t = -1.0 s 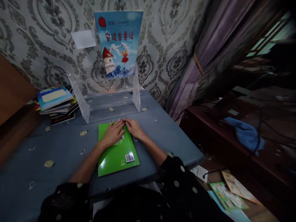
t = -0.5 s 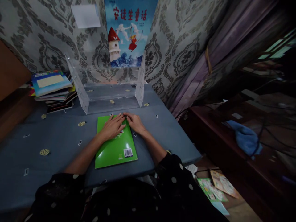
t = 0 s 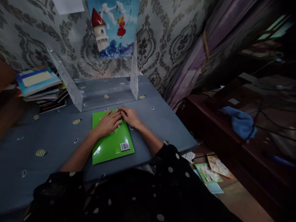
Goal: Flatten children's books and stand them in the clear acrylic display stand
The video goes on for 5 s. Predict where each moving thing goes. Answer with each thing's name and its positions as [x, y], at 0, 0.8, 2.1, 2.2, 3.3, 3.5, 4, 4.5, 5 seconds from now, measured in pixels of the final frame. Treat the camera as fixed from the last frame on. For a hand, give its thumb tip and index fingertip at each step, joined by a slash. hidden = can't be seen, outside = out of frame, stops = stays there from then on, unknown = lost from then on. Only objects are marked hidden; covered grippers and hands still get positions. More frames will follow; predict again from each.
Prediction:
left hand: [121, 121]/[124, 115] [128, 152]/[129, 130] [118, 112]/[120, 105] [114, 111]/[116, 106] [101, 113]/[103, 108] [101, 113]/[103, 108] [103, 113]/[103, 108] [115, 116]/[117, 109] [120, 121]/[125, 116]
right hand: [121, 112]/[116, 108] [123, 122]/[118, 118] [121, 114]/[116, 106] [121, 114]/[117, 106] [112, 111]/[112, 105] [114, 111]/[114, 105] [119, 120]/[116, 113] [122, 140]/[120, 128] [123, 143]/[121, 127]

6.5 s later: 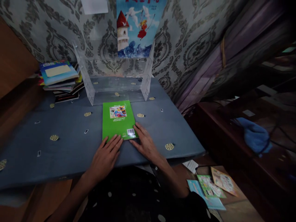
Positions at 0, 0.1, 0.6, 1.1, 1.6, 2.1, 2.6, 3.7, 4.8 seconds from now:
left hand: [118, 151]/[124, 139] [115, 151]/[121, 140] [112, 151]/[119, 144] [111, 150]/[118, 138] [114, 149]/[118, 137] [118, 120]/[120, 114] [114, 110]/[117, 106] [113, 109]/[116, 106] [111, 108]/[114, 107]
right hand: [131, 139]/[132, 125] [129, 140]/[129, 127] [103, 145]/[100, 137] [105, 116]/[101, 111] [105, 112]/[101, 108] [107, 108]/[104, 106] [115, 113]/[116, 106] [120, 118]/[121, 108] [133, 106]/[134, 104]

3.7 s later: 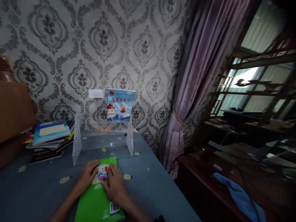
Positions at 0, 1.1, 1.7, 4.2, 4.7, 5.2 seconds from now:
green Journey to the West book: [101, 187] [101, 187] [101, 189] [61, 208] [69, 221] [98, 197]
left hand: [96, 168]/[100, 163] [94, 168]/[97, 165] [95, 168]/[99, 165] [76, 177]/[83, 168] [69, 190]/[82, 171] [75, 184]/[83, 167]
right hand: [102, 182]/[105, 167] [117, 165]/[118, 162] [115, 167]/[116, 168] [87, 168]/[96, 150] [101, 175]/[97, 175] unknown

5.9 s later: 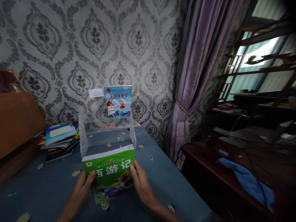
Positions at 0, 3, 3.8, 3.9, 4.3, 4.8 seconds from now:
green Journey to the West book: [111, 175] [120, 108] [119, 114] stops
left hand: [93, 169]/[95, 166] [111, 113]/[112, 104] unknown
right hand: [129, 166]/[127, 161] [131, 105]/[130, 109] [130, 111]/[128, 113] [130, 111]/[128, 112] [132, 110]/[131, 111] unknown

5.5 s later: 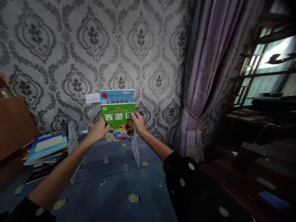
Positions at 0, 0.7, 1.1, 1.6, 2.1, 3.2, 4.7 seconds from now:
blue book with cream text panel: [48, 145] [48, 145] [48, 145] [48, 145] [49, 143] outside outside
left hand: [109, 125]/[107, 120] [109, 126]/[106, 120] [108, 127]/[106, 121] [91, 140]/[93, 131] [55, 153]/[51, 144] outside [89, 216]/[89, 196]
right hand: [131, 112]/[127, 113] [132, 113]/[129, 112] [134, 117]/[132, 114] [134, 142]/[131, 137] [102, 208]/[100, 207] [97, 219]/[97, 217] [110, 204]/[106, 196]

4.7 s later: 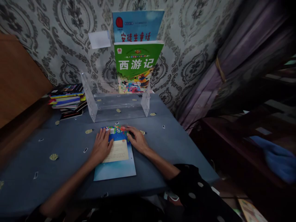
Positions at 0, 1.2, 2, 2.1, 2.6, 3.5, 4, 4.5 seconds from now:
left hand: [112, 139]/[110, 130] [125, 134]/[129, 128] [114, 136]/[113, 127] [113, 136]/[112, 128] [112, 134]/[113, 126] [113, 123]/[115, 123] [121, 124]/[123, 122] [126, 127]/[129, 121]
right hand: [127, 134]/[123, 130] [128, 133]/[124, 126] [126, 133]/[123, 126] [127, 132]/[124, 125] [128, 129]/[124, 124] [130, 122]/[125, 120] stops

